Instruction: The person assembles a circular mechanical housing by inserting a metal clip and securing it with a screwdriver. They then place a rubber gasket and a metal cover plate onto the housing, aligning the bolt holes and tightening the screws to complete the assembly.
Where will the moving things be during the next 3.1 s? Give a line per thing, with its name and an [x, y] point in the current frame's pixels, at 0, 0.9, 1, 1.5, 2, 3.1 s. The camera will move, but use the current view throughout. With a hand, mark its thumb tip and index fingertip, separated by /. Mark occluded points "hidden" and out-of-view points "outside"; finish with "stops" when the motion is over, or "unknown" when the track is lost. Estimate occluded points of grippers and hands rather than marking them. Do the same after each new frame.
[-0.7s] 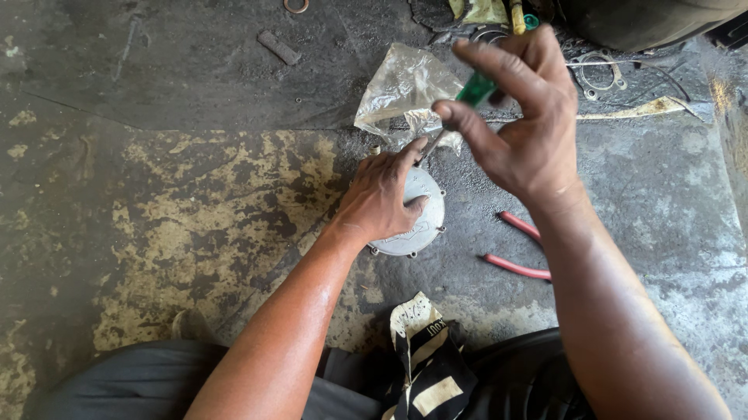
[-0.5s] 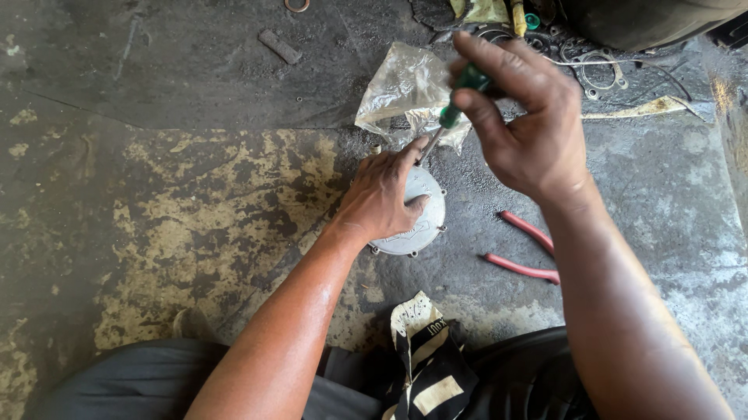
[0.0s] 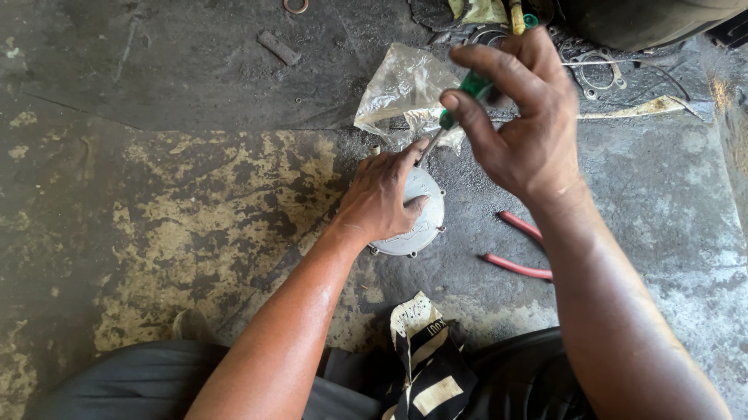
green-handled screwdriver: [457, 107] [448, 121] [450, 114] [457, 111] [446, 108] [465, 120]
round metal housing with silver cover plate: [404, 211] [402, 212] [403, 212] [402, 212] [401, 207] [372, 181]
left hand: [424, 200]/[419, 136] [424, 202]/[421, 141] [423, 202]/[420, 141] [421, 202]/[417, 145] [421, 199]/[414, 142] [414, 219]/[375, 127]
right hand: [448, 104]/[459, 52] [430, 107]/[440, 63] [435, 105]/[434, 65] [435, 97]/[456, 52] [435, 100]/[445, 62] [450, 113]/[487, 33]

